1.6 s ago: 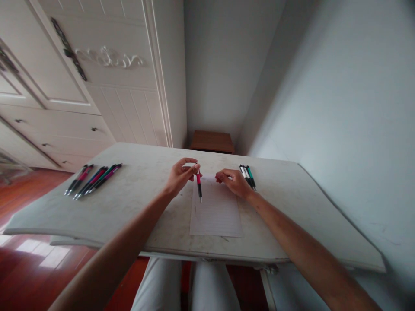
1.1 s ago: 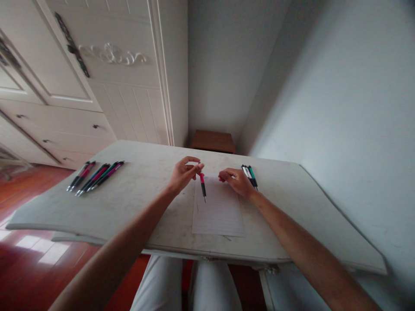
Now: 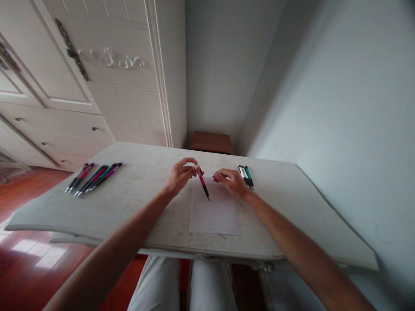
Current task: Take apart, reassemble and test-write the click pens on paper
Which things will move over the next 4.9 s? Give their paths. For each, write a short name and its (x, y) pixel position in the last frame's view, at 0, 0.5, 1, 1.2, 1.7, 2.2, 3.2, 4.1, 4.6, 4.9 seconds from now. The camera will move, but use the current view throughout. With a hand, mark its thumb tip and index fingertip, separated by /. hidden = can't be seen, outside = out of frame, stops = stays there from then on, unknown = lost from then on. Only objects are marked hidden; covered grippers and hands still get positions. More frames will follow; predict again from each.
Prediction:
pink click pen with black grip: (203, 183) (210, 186) (211, 190) (216, 179) (225, 167) (237, 161) (226, 163) (234, 170) (230, 172) (230, 172)
left hand: (201, 166)/(197, 165) (206, 169)/(199, 167) (208, 170)/(205, 168) (206, 166)/(207, 165) (204, 167)/(204, 171) (199, 175)/(202, 175) stops
right hand: (215, 175)/(214, 181) (212, 179)/(210, 165) (208, 186)/(203, 167) (215, 176)/(213, 157) (226, 164)/(230, 151) (239, 154)/(240, 155) (232, 160)/(226, 160) (228, 172)/(229, 174) (226, 174)/(225, 175) (226, 174)/(225, 177)

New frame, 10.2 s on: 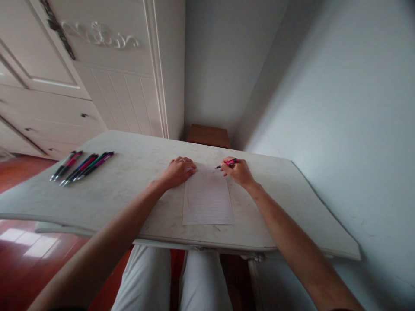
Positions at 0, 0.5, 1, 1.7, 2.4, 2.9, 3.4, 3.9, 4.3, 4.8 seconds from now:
pink click pen with black grip: (228, 163) (222, 167) (226, 165) (224, 165) (226, 163) (231, 161) (237, 154) (226, 160) (226, 161) (229, 159)
right hand: (221, 164)/(221, 168) (215, 168)/(214, 169) (220, 165)/(219, 169) (217, 166)/(216, 168) (220, 164)/(220, 167) (224, 159)/(224, 164) (230, 150)/(230, 154) (223, 157)/(231, 143) (222, 158)/(229, 144) (225, 155)/(235, 139)

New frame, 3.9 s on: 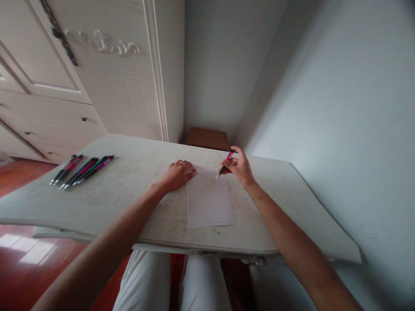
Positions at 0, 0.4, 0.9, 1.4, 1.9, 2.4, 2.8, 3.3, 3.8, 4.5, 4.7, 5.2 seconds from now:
pink click pen with black grip: (226, 163) (225, 164) (228, 162) (244, 155) (252, 170) (250, 171) (252, 172) (251, 171) (251, 172) (248, 174) stops
right hand: (223, 160)/(230, 146) (221, 161)/(229, 147) (225, 158)/(234, 142) (239, 152)/(250, 141) (248, 166)/(251, 165) (249, 169)/(251, 169) (255, 169)/(252, 168) (252, 169)/(251, 170) (255, 167)/(252, 169) (250, 172)/(247, 172) stops

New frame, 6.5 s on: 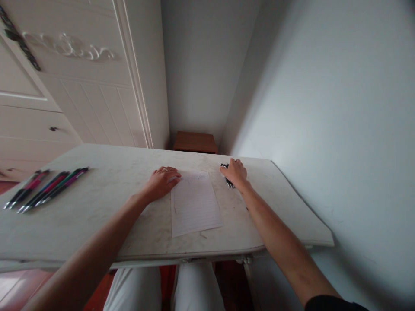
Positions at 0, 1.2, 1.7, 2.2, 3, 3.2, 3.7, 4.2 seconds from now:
left hand: (178, 179)/(181, 177) (178, 179)/(181, 178) (178, 178)/(180, 174) (162, 171)/(167, 170) (59, 194)/(55, 192) (58, 192)/(51, 192) (59, 191)/(49, 194) (60, 193)/(54, 195)
right hand: (223, 167)/(229, 164) (234, 157)/(233, 166) (238, 159)/(234, 164) stops

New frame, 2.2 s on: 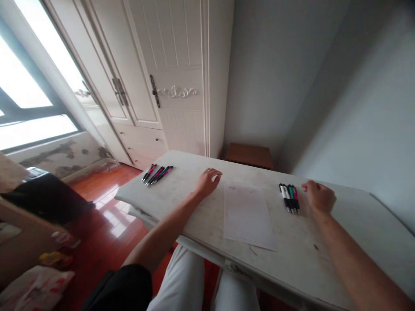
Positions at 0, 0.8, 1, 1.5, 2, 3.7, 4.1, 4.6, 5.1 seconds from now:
purple click pen with black grip: (163, 175) (163, 175) (163, 175) (163, 175) (162, 174) (198, 172) (221, 182) (224, 172) (230, 174)
left hand: (219, 176)/(223, 176) (161, 178)/(159, 177) (161, 177)/(157, 176) (161, 177)/(157, 177) (162, 178)/(158, 178) (178, 163)/(182, 171) (224, 153)/(226, 163) (227, 157)/(231, 160) (235, 162)/(236, 161)

